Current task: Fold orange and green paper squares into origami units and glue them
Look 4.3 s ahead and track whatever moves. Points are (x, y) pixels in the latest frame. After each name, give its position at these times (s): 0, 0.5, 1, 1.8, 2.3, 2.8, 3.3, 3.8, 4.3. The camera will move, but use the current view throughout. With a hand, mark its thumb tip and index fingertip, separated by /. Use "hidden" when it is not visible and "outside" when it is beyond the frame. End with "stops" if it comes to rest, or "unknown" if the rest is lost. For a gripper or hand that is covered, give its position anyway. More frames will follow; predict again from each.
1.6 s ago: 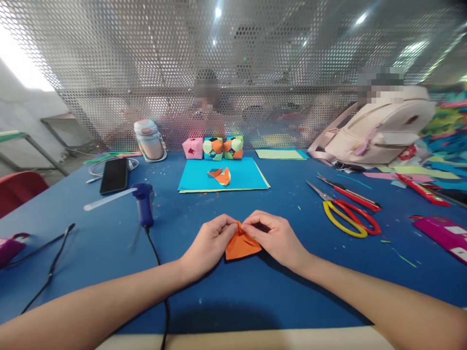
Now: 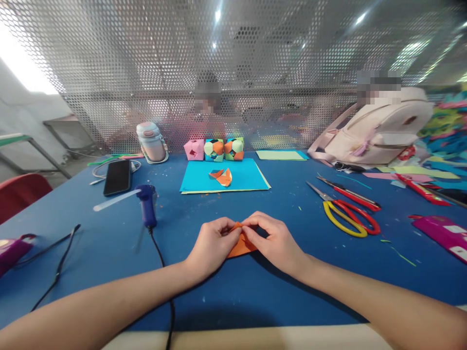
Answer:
folded orange paper: (242, 245) (242, 245) (239, 241) (240, 244) (240, 245) (240, 244) (244, 236) (243, 239) (246, 243)
left hand: (242, 229)/(241, 237) (241, 229)/(244, 236) (239, 226)/(242, 232) (241, 226)/(243, 227) (239, 225)/(245, 228) (240, 222)/(247, 227) (240, 218)/(244, 220) (243, 221)/(242, 225) (245, 222)/(248, 222)
right hand: (246, 227)/(241, 231) (246, 228)/(241, 231) (244, 227)/(241, 227) (246, 228)/(244, 237) (245, 229)/(243, 238) (245, 229)/(243, 239) (249, 225)/(248, 233) (248, 229)/(250, 237) (248, 227)/(251, 236)

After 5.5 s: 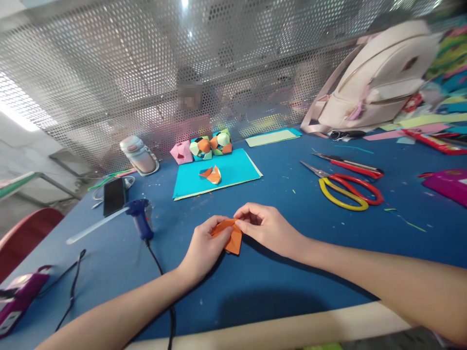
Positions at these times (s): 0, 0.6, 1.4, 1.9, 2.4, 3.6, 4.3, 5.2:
folded orange paper: (231, 236) (233, 239) (228, 228) (227, 231) (228, 232) (223, 227) (207, 204) (220, 216)
left hand: (232, 227)/(234, 225) (231, 223)/(236, 226) (232, 224)/(226, 219) (231, 227)/(226, 224) (230, 228)/(231, 226) (230, 221)/(228, 219) (206, 203)/(207, 197) (219, 206)/(225, 209)
right hand: (237, 222)/(235, 224) (239, 222)/(238, 227) (238, 222)/(239, 224) (236, 226)/(235, 227) (234, 231)/(232, 230) (229, 218)/(227, 221) (215, 169)/(221, 172) (241, 183)/(240, 186)

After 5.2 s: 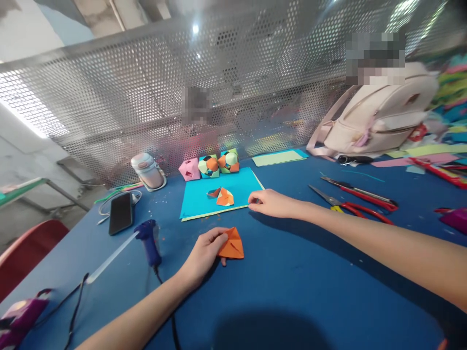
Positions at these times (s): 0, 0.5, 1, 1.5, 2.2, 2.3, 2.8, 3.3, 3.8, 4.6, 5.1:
folded orange paper: (231, 244) (209, 231) (207, 232) (207, 239) (207, 244) (205, 245) (207, 257) (208, 263) (209, 264) (208, 268) (209, 270)
orange and green origami unit: (225, 198) (225, 199) (229, 206) (240, 287) (239, 283) stops
orange and blue origami unit: (214, 193) (214, 194) (221, 197) (214, 264) (218, 262) stops
left hand: (231, 234)/(236, 236) (205, 229)/(208, 220) (199, 241)/(199, 229) (200, 234)/(198, 238) (200, 237)/(208, 232) (198, 235)/(209, 233) (198, 240)/(208, 245) (200, 244)/(209, 250) (201, 244)/(211, 248) (202, 248)/(209, 255) (205, 250)/(212, 255)
right hand: (251, 207)/(250, 209) (222, 196)/(218, 183) (227, 196)/(225, 198) (227, 262)/(221, 259) (211, 228)/(206, 229) (211, 231)/(204, 231) (206, 237)/(204, 246) (206, 241)/(206, 249) (204, 243)/(208, 248) (203, 249)/(209, 251) (208, 246)/(206, 254)

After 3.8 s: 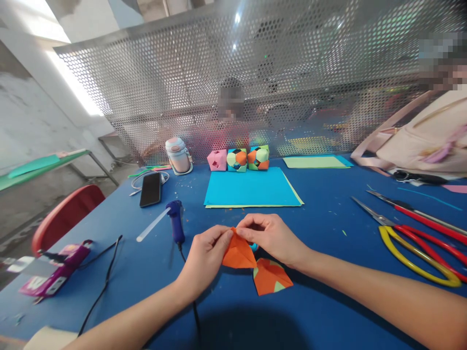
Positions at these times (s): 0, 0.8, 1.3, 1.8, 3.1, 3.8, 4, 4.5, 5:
folded orange paper: (238, 252) (238, 256) (239, 258) (238, 254) (234, 242) (234, 240) (235, 242) (233, 241) (233, 246)
left hand: (231, 231)/(239, 237) (232, 235)/(238, 243) (236, 238)/(241, 245) (233, 236)/(238, 241) (227, 228)/(229, 232) (229, 231)/(233, 228) (230, 226)/(235, 227) (230, 224)/(238, 222) (232, 226)/(239, 227)

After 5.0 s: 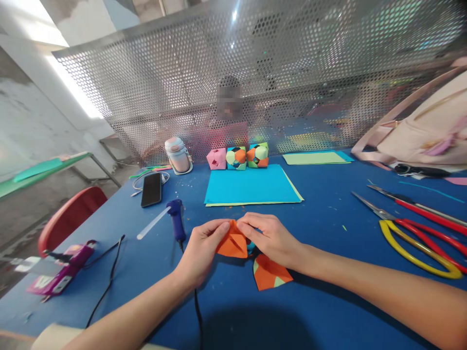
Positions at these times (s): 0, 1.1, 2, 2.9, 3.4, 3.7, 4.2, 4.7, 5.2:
folded orange paper: (233, 242) (235, 246) (235, 251) (237, 252) stops
left hand: (232, 223)/(239, 224) (234, 225)/(237, 230) (233, 229)/(236, 237) (231, 232)/(239, 235) (230, 231)/(237, 239) (234, 235)/(240, 238) (237, 230)/(242, 237) (231, 237)/(239, 243) (229, 236)/(237, 242)
right hand: (240, 224)/(242, 240) (242, 226)/(244, 240) (241, 230)/(243, 245) (239, 231)/(231, 234) (237, 231)/(231, 235) (240, 230)/(237, 239) (242, 229)/(239, 238) (238, 233)/(238, 243) (236, 233)/(232, 236)

